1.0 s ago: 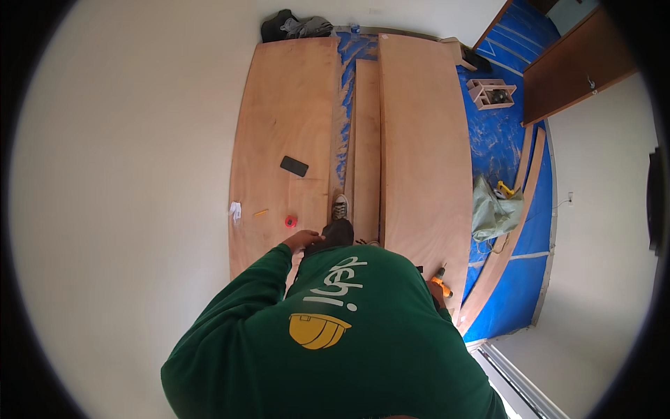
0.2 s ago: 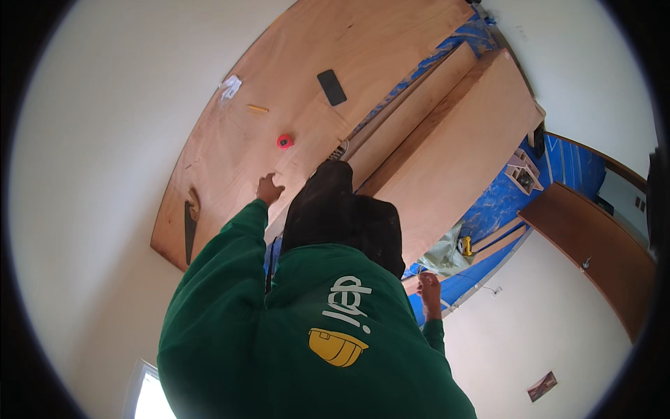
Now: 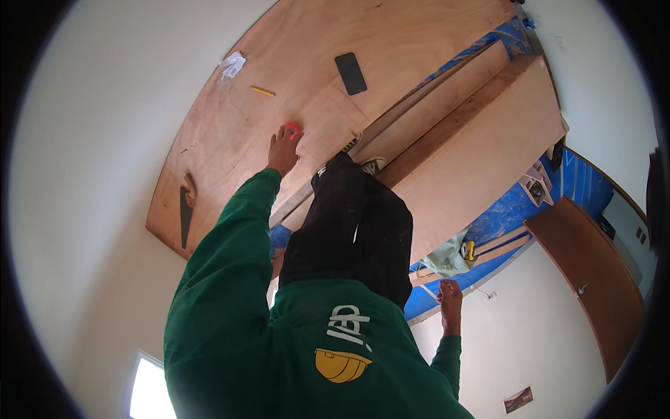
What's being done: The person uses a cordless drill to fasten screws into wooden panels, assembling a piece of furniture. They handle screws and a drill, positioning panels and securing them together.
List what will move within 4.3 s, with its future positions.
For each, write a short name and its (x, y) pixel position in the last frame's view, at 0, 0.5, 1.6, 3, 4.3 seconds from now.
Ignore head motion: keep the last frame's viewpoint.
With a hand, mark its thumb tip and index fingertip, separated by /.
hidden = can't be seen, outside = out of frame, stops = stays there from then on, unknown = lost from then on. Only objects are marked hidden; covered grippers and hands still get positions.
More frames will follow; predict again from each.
red tape measure with yellow blade: (293, 129) (275, 122) hidden (564, 10) outside
yellow pencil: (263, 91) (263, 91) (398, 173) hidden (475, 110)
left hand: (296, 155)/(301, 131) (274, 105)/(269, 108) (461, 210)/(451, 203) (533, 6)/(521, 0) outside
right hand: (441, 282)/(439, 282) (418, 278)/(416, 278) (470, 198)/(463, 189) (610, 189)/(607, 193) (557, 89)/(548, 96)

